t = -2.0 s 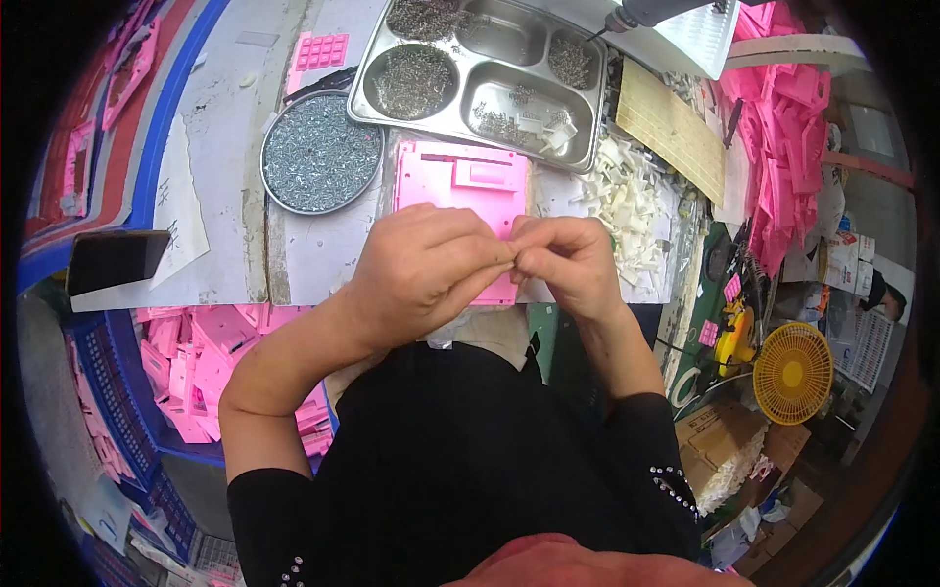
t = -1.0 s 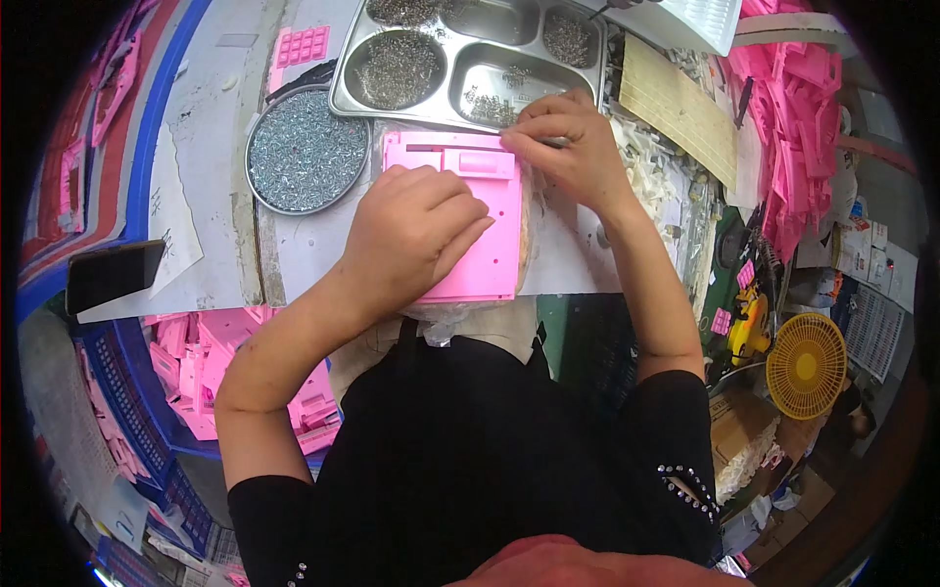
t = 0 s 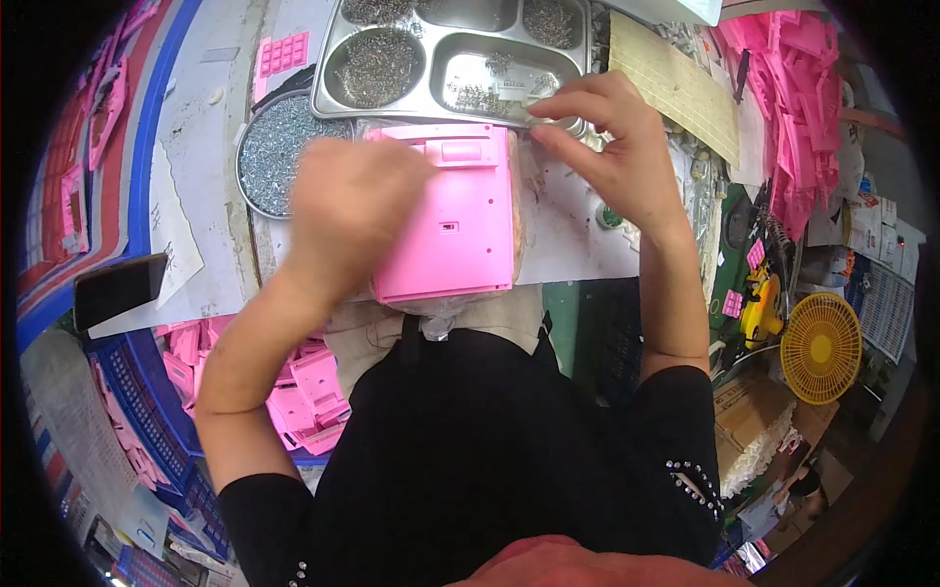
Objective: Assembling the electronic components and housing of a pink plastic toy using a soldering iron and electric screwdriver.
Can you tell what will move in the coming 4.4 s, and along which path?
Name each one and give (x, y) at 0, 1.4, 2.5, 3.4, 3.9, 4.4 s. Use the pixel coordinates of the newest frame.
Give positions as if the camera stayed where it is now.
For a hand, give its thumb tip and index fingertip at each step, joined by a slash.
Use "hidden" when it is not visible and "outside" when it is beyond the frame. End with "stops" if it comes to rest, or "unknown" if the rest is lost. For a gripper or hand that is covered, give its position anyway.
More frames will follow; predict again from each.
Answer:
gray electric screwdriver: hidden (736, 94) (701, 142) (706, 314) (712, 332) (725, 339)
left hand: (409, 173)/(402, 158) (473, 257)/(485, 245) (368, 190)/(362, 185) (466, 270)/(459, 267) (485, 284)/(481, 279) (489, 288)/(483, 280)
right hand: (536, 132)/(534, 110) (651, 66)/(642, 14) (579, 164)/(568, 105) (628, 348)/(610, 271) (622, 353)/(618, 286) (671, 385)/(665, 315)

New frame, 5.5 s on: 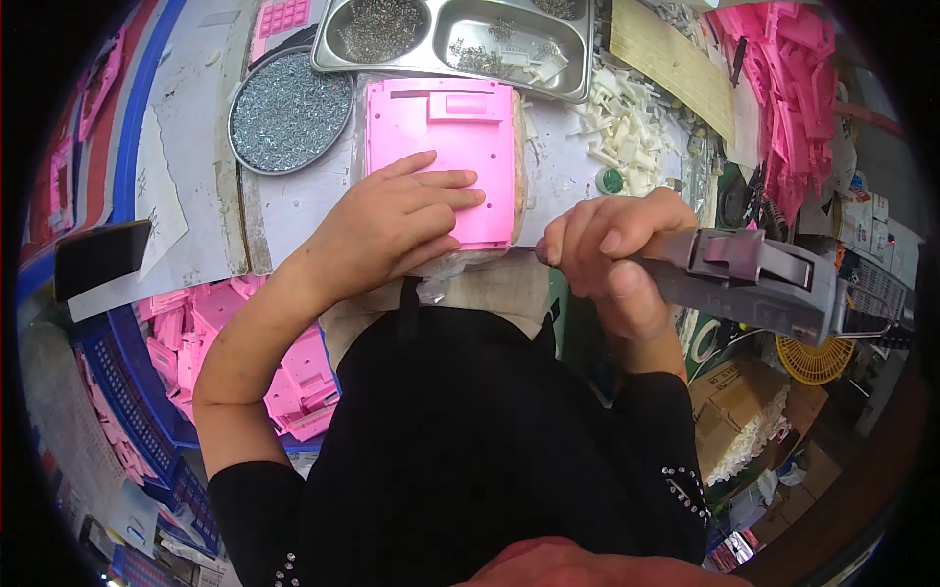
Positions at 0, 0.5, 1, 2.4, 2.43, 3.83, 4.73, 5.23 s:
gray electric screwdriver: (705, 276) (744, 285) (751, 288) (649, 321) (655, 306) (644, 36) (704, 156) outside
left hand: (448, 241)/(450, 224) (470, 262)/(462, 255) (494, 258)/(493, 254) (450, 221)/(454, 204) (451, 221)/(457, 202) (447, 231)/(441, 224) (452, 218)/(450, 206) (323, 120)/(310, 114)
right hand: (620, 279)/(612, 231) (670, 305)/(670, 246) (698, 321)/(683, 250) (534, 308)/(558, 290) (541, 311)/(563, 289) (541, 31)/(556, 48) (668, 245)/(618, 175) outside

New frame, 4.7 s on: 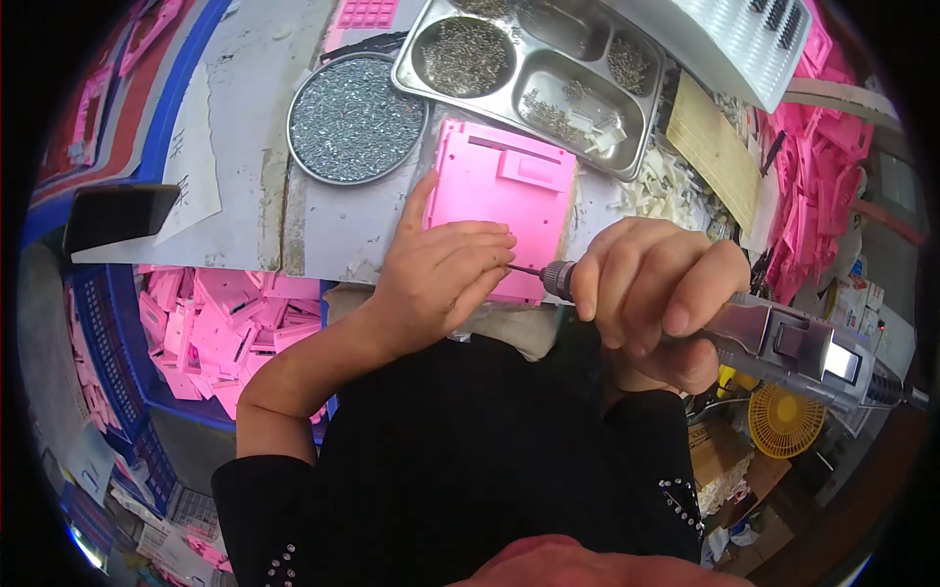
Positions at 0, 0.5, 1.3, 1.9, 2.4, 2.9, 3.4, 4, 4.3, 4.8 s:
gray electric screwdriver: (742, 330) (688, 126) (633, 79) (555, 153) (548, 269) (510, 286) (474, 403) (487, 401) (744, 372) (755, 267)
left hand: (497, 269)/(500, 261) (389, 137)/(378, 128) (381, 125)/(372, 125) (427, 198)/(424, 193) (435, 237)/(427, 233) (397, 246)/(374, 248) (429, 260)/(422, 259) (414, 273)/(442, 248) (441, 256)/(475, 231) (500, 251)/(527, 229)
right hand: (698, 383)/(681, 325) (611, 105)/(601, 75) (495, 77)/(521, 79) (581, 226)/(548, 143) (543, 272)/(529, 204) (399, 273)/(430, 257) (467, 360)/(471, 289) (400, 346)/(417, 334) (663, 317)/(656, 266) (665, 214)/(664, 208)

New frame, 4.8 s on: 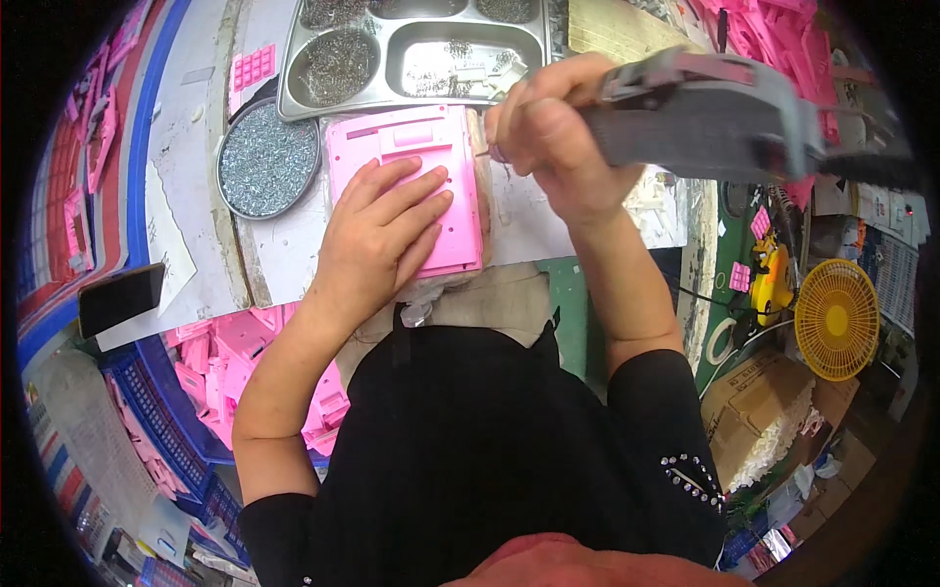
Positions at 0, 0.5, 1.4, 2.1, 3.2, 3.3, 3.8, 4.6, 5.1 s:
pink toy housing with closed back cover: (411, 188) (411, 188) (315, 217) hidden hidden hidden hidden hidden hidden
gray electric screwdriver: (676, 120) (649, 207) (730, 92) (668, 24) outside stops
open pink toy housing with circuit board: hidden hidden hidden hidden (363, 148) (396, 179) (417, 197) (412, 189) (413, 191)
left hand: (430, 227)/(445, 196) (434, 222)/(448, 194) (268, 211)/(234, 186) (236, 401)/(225, 422) (373, 252)/(384, 223) (405, 283)/(420, 256) (434, 282)/(438, 264) (430, 304)/(448, 277) (382, 303)/(369, 309)
right hand: (521, 109)/(525, 105) (513, 205)/(521, 199) (626, 73)/(616, 35) (598, 19)/(597, 3) (433, 99)/(385, 103) (441, 147)/(426, 124) (467, 184)/(474, 173) (448, 323)/(428, 291) (395, 301)/(377, 274)

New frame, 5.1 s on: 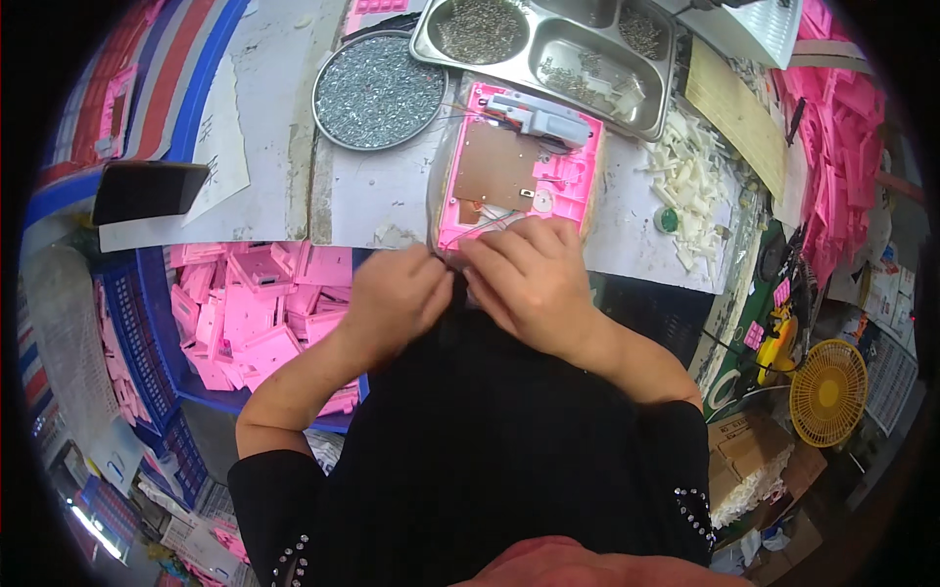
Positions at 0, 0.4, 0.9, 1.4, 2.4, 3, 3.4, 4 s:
small white plastic latch: hidden hidden hidden hidden hidden (683, 209) (673, 209) (687, 178)
left hand: (447, 274)/(432, 276) (441, 275)/(440, 258) (454, 268)/(458, 252) (458, 273)/(458, 259) (451, 266)/(456, 248) (595, 68)/(583, 56) (622, 76)/(610, 65) (624, 66)/(617, 56)
right hand: (473, 274)/(469, 242) (461, 263)/(467, 244) outside outside (583, 237)/(591, 223) (674, 216)/(687, 203) (660, 214)/(676, 199) (676, 182)/(684, 168)

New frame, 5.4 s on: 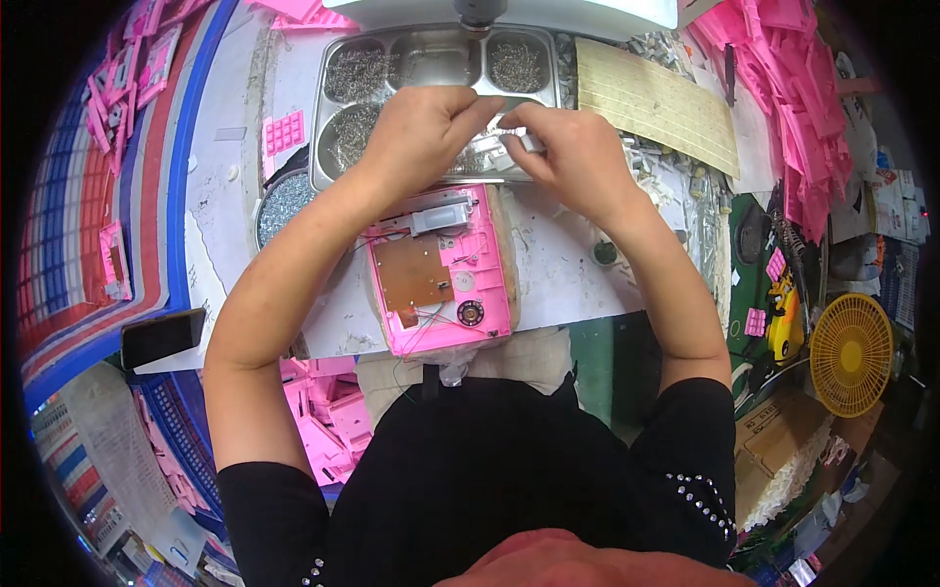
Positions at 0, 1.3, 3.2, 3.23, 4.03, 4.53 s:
small white plastic latch: (514, 134) (554, 308) (474, 279) stops
left hand: (493, 106)/(466, 120) (475, 268)/(469, 258) (458, 303)/(458, 294) (460, 308)/(459, 300) (445, 275)/(447, 254) (433, 281)/(431, 270)
right hand: (508, 140)/(512, 121) (552, 330)/(541, 296) (500, 291)/(489, 276) (501, 292)/(491, 278) (469, 271)/(470, 258) (469, 249)/(467, 240)

